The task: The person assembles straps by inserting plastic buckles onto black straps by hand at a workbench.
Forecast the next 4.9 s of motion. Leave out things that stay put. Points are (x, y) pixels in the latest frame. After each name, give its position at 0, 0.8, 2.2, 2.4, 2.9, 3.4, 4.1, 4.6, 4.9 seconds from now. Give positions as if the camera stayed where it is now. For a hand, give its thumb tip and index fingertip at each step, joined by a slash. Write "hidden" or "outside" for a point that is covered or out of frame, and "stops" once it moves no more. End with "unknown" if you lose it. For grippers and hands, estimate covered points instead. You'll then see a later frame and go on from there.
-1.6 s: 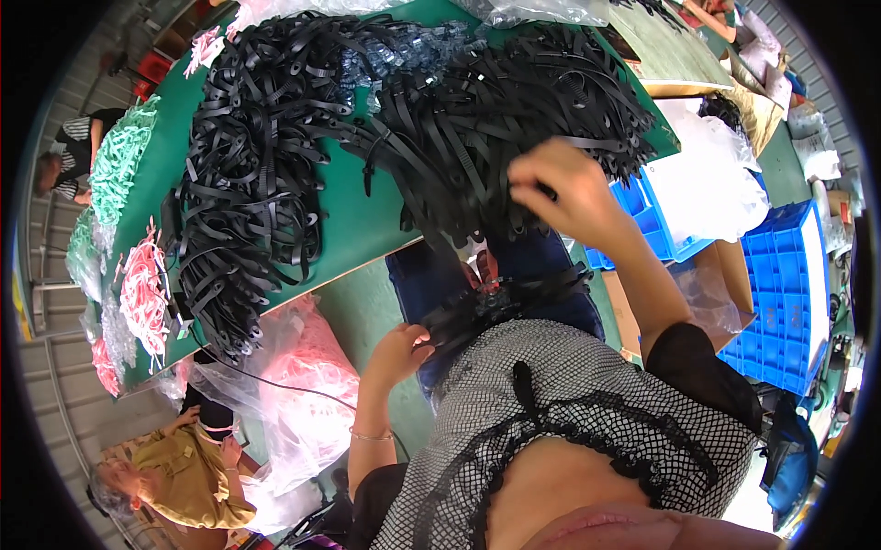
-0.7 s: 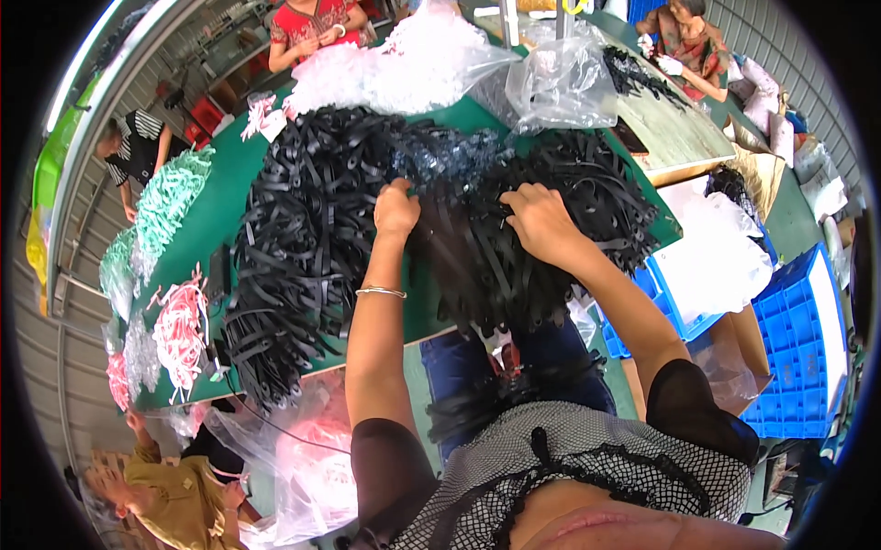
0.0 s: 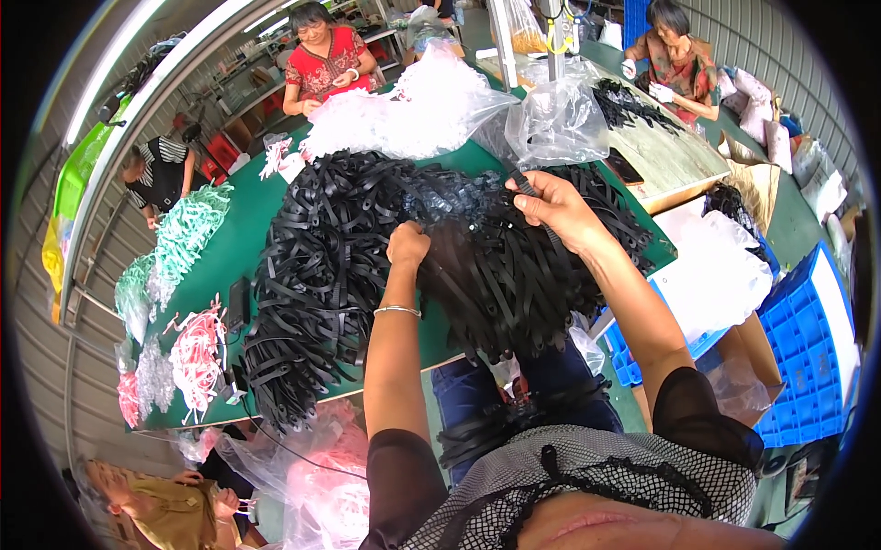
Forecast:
black strap: (530, 199) (589, 232) (545, 350) (534, 369) (535, 360) (535, 372) (527, 374) (530, 401) (525, 398)
translucent plastic buckle: hidden (482, 308) (512, 359) (516, 362) (510, 374) (506, 387) stops
left hand: (421, 237)/(420, 232) (463, 304)/(479, 310) (494, 352)/(518, 358) (507, 364)/(513, 362) (506, 370)/(511, 363) (500, 376)/(502, 381) (504, 385)/(494, 370) (514, 411)/(512, 414) (489, 414)/(501, 417)
right hand: (517, 195)/(510, 186) (577, 207)/(556, 182) (531, 348)/(522, 347) (526, 356)/(529, 355) (530, 354)/(524, 363) (516, 395)/(516, 376) (520, 371)/(523, 367) (527, 405)/(540, 412) (524, 402)/(537, 410)

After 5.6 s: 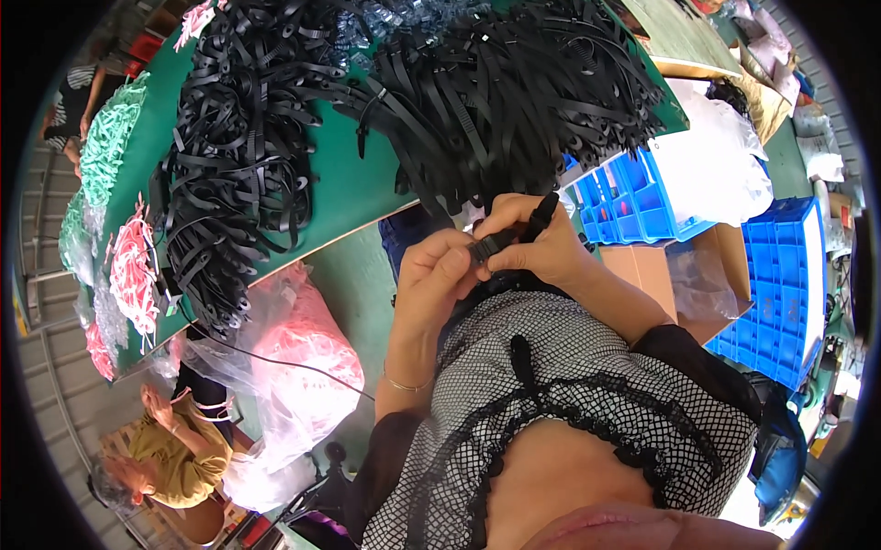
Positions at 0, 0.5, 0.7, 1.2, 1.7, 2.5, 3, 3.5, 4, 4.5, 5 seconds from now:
black strap: (512, 235) (494, 233) (494, 225) (480, 235) (479, 235) (482, 237) (491, 244) (494, 247) (496, 250) (486, 264) (492, 306)
translucent plastic buckle: (478, 252) (433, 232) (403, 228) (431, 219) (454, 233) (467, 232) (468, 255) (471, 256) hidden hidden hidden
left hand: (457, 249)/(477, 251) (417, 231)/(441, 225) (406, 231)/(427, 218) (432, 221)/(448, 229) (431, 230)/(455, 255) (469, 241)/(468, 239) (459, 248)/(467, 240) (460, 252)/(459, 254) (475, 254)/(466, 246) (486, 270)/(480, 252) (486, 308)/(485, 316)
right hand: (488, 262)/(481, 235) (481, 241)/(475, 223) (479, 233)/(476, 236) (500, 231)/(492, 220) (491, 223)/(481, 234) (492, 238)/(490, 228) (482, 269)/(474, 235) (485, 267)/(480, 242) (486, 267)/(483, 243) (490, 255)/(500, 256) (495, 297)/(509, 306)

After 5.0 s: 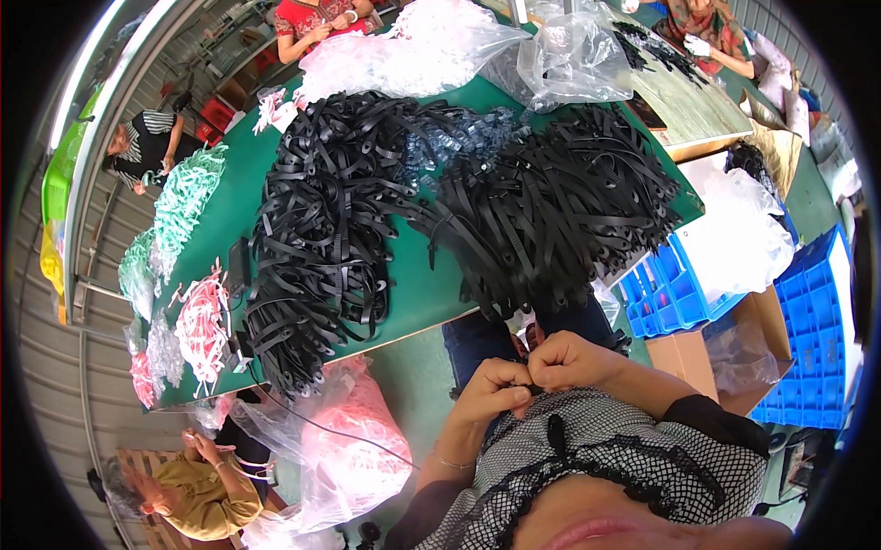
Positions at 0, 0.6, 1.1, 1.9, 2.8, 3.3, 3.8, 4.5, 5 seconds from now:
black strap: (534, 389) (544, 363) (539, 360) hidden hidden hidden hidden hidden hidden
black strap: hidden hidden hidden hidden (573, 206) (575, 225) (529, 259) (547, 286) (511, 261)
left hand: (529, 390)/(528, 398) (521, 373)/(526, 382) (513, 373)/(527, 384) (477, 422)/(480, 396) (426, 201)/(418, 196) (412, 195)/(410, 191) (502, 265)/(500, 246) (524, 285)/(530, 290) (453, 227)/(443, 220)
right hand: (536, 380)/(548, 389) (531, 380)/(531, 364) (535, 375)/(529, 357) (575, 276)/(576, 261) (575, 212)/(580, 212) (583, 233)/(584, 231) (542, 262)/(550, 262) (537, 296)/(539, 279) (528, 269)/(531, 257)

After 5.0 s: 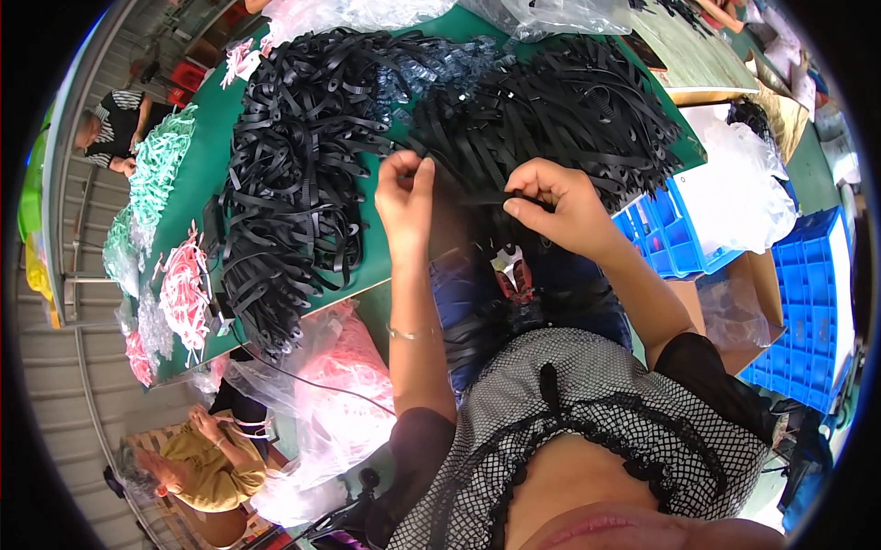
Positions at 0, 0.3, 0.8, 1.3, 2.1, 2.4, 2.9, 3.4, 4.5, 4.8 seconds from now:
black strap: (493, 198) (531, 168) (583, 140) (699, 181) (593, 212) (567, 232) (555, 256) (545, 257) (551, 257) (555, 272)
translucent plastic buckle: hidden hidden hidden hidden (409, 108) (528, 220) (518, 250) (511, 258) (524, 268) (525, 276)
small clear strap loop: hidden hidden (585, 126) (584, 163) (578, 216) (568, 235) (553, 257) (550, 257) hidden hidden
left hand: (428, 162)/(417, 155) (427, 145)/(413, 131) (531, 141)/(536, 120) (539, 156)/(544, 135) (410, 115)/(417, 115) (508, 216)/(532, 226) (497, 240)/(525, 261) (492, 245)/(521, 269) (519, 265)/(526, 253) (514, 271)/(520, 271)
right hand: (512, 208)/(515, 195) (524, 181)/(526, 155) (578, 138)/(568, 135) (700, 179)/(665, 163) (588, 220)/(569, 205) (575, 232)/(555, 220) (562, 245)/(547, 245) (557, 248)/(540, 246) (554, 251)/(545, 252) (537, 289)/(538, 271)

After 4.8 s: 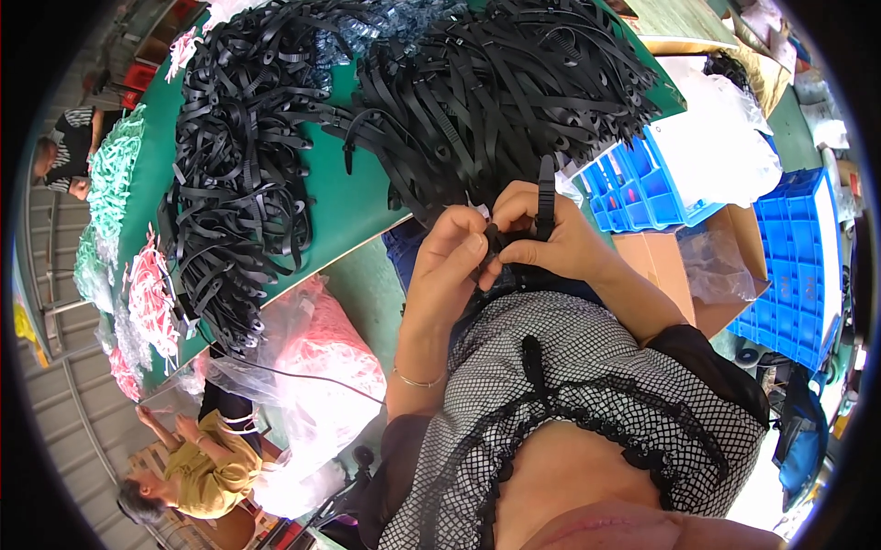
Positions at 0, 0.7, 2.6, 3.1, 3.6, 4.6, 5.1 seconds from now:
black strap: (523, 234) (517, 256) (490, 237) (492, 240) (480, 229) (483, 232) (489, 243)
translucent plastic buckle: (489, 241) hidden (436, 237) (440, 233) (452, 231) (460, 239) (471, 245)
left hand: (475, 235)/(482, 234) (484, 244)/(474, 221) (412, 228)/(432, 216) (465, 243)/(459, 227) (423, 234)/(453, 261) (432, 236)/(460, 269) (460, 242)/(468, 252)
right hand: (503, 254)/(503, 233) (499, 251)/(489, 231) (493, 247)/(481, 225) (486, 251)/(483, 231) (496, 234)/(484, 236) (488, 235)/(481, 234) (505, 232)/(504, 240)

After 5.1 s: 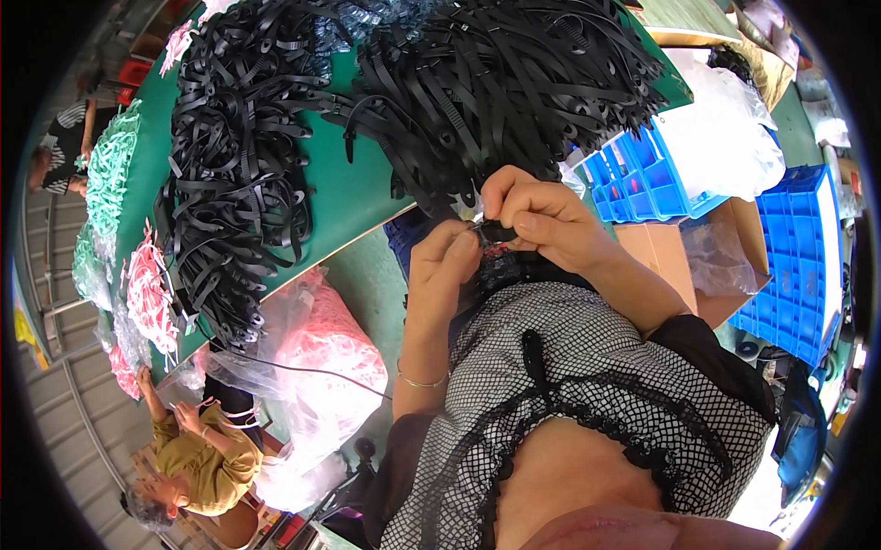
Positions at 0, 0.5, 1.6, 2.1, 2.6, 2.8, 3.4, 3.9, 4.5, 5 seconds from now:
black strap: (496, 234) (503, 228) (505, 237) (494, 247) (501, 257) (513, 245) (512, 234) (512, 239) (527, 275) hidden
translucent plastic buckle: (476, 235) (478, 238) (483, 246) (487, 247) (491, 247) (493, 247) (487, 251) (490, 257) (502, 277) hidden
left hand: (466, 233)/(474, 243) (461, 243)/(471, 233) (477, 252)/(491, 245) (502, 262)/(495, 260) (466, 261)/(491, 270) (477, 251)/(497, 259) (467, 256)/(484, 261) (477, 260)/(489, 254) (457, 329)/(463, 305) (422, 257)/(420, 242)
right hand: (513, 222)/(511, 230) (495, 245)/(486, 224) (499, 247)/(489, 223) (504, 246)/(515, 251) (521, 243)/(539, 263) (506, 258)/(507, 244) (505, 260)/(494, 227) (506, 265)/(497, 232) (562, 278)/(552, 255) (468, 162)/(462, 146)

